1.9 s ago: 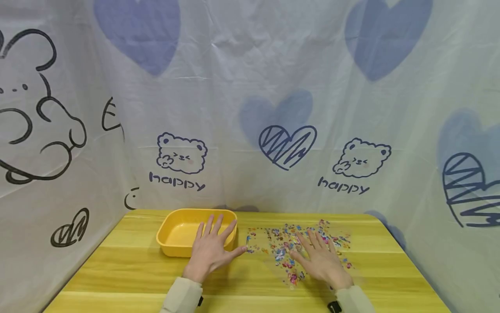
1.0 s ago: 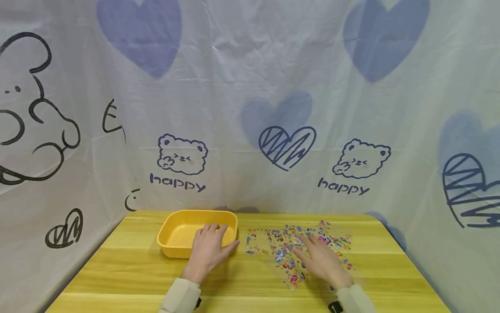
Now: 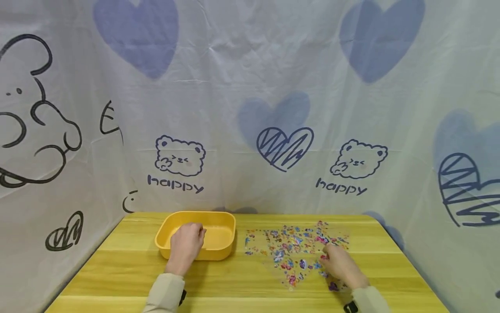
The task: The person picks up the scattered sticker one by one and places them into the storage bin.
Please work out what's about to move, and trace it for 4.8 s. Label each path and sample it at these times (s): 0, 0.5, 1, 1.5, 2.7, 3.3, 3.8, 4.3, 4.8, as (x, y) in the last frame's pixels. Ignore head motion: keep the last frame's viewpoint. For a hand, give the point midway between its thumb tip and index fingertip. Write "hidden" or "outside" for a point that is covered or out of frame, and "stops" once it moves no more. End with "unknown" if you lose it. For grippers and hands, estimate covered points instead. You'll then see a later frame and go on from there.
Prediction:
clear floral sticker sheet: (327, 270) (327, 270) (327, 270) (327, 270) (331, 269) (334, 265) (333, 262) (335, 258) (331, 253)
left hand: (205, 229) (189, 232) (173, 225) (167, 230) (162, 233) stops
right hand: (316, 256) (334, 262) (345, 265) (349, 267) (344, 267) (343, 260) (343, 254) (348, 249) (344, 241)

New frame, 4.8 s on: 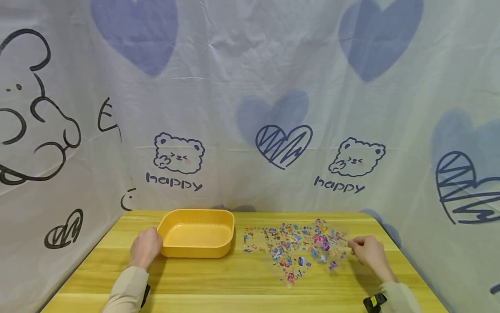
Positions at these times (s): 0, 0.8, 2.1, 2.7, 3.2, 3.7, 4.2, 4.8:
clear floral sticker sheet: (329, 250) (309, 235) (237, 229) (216, 227) (207, 232) (197, 234) (196, 235) (192, 235)
right hand: (342, 239) (321, 230) (254, 216) (232, 212) (222, 217) (214, 221) (212, 225) (209, 223)

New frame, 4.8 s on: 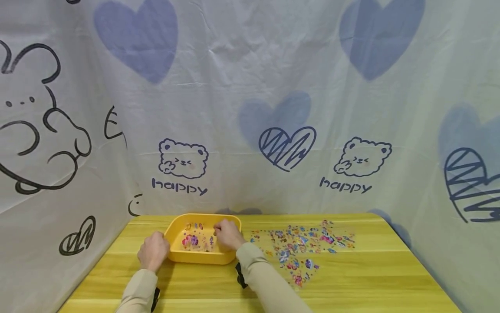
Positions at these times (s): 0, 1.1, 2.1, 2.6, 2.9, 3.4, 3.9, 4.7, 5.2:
clear floral sticker sheet: (295, 264) (295, 264) (295, 264) (295, 264) (295, 264) (295, 264) (296, 265) (299, 258) (305, 252)
right hand: (215, 227) (231, 224) (256, 233) (270, 236) (282, 244) (300, 250) (307, 260) (311, 260) (313, 251)

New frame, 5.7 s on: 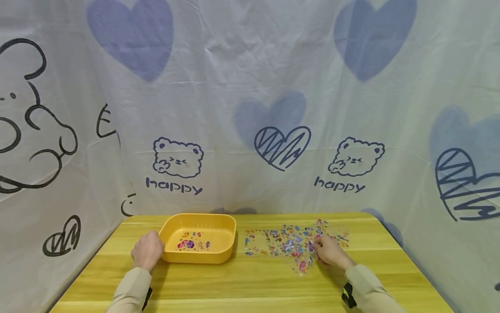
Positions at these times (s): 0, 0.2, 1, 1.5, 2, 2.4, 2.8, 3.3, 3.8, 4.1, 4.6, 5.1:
clear floral sticker sheet: (300, 251) (298, 249) (284, 241) (268, 234) (261, 235) (253, 234) (242, 224) (231, 223) (214, 232) (210, 236) (207, 239) (209, 240)
right hand: (308, 244) (307, 242) (296, 232) (280, 223) (273, 218) (265, 217) (254, 216) (245, 214) (230, 215) (226, 220) (222, 224) (224, 225)

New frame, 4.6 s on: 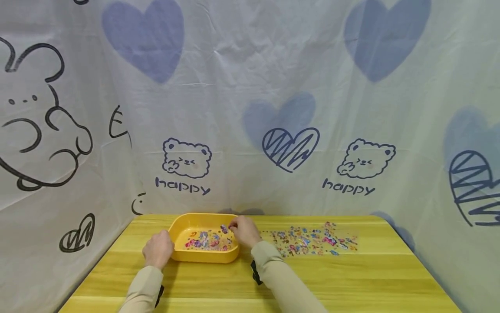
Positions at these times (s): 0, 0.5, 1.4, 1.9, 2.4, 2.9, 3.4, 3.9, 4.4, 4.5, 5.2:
clear floral sticker sheet: (269, 243) (269, 243) (269, 243) (269, 243) (269, 243) (269, 243) (269, 243) (269, 244) (267, 246) (267, 249) (265, 255)
right hand: (229, 224) (232, 225) (233, 227) (237, 229) (243, 229) (259, 231) (271, 231) (265, 234) (262, 235) (261, 237) (261, 243)

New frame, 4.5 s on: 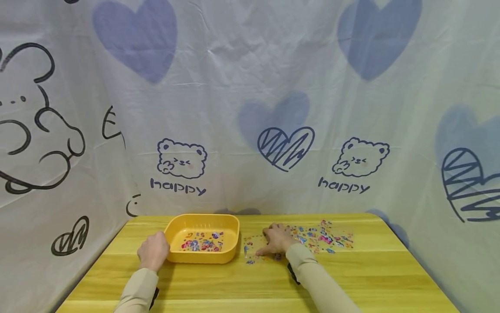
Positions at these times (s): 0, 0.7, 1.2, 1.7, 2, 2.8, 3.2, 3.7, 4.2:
clear floral sticker sheet: (263, 249) (261, 255) (261, 257) (257, 247) (257, 240) (259, 247) (260, 249) (261, 241) (263, 230)
right hand: (258, 237) (258, 243) (258, 248) (255, 238) (256, 235) (269, 234) (268, 230) (274, 229) (276, 220)

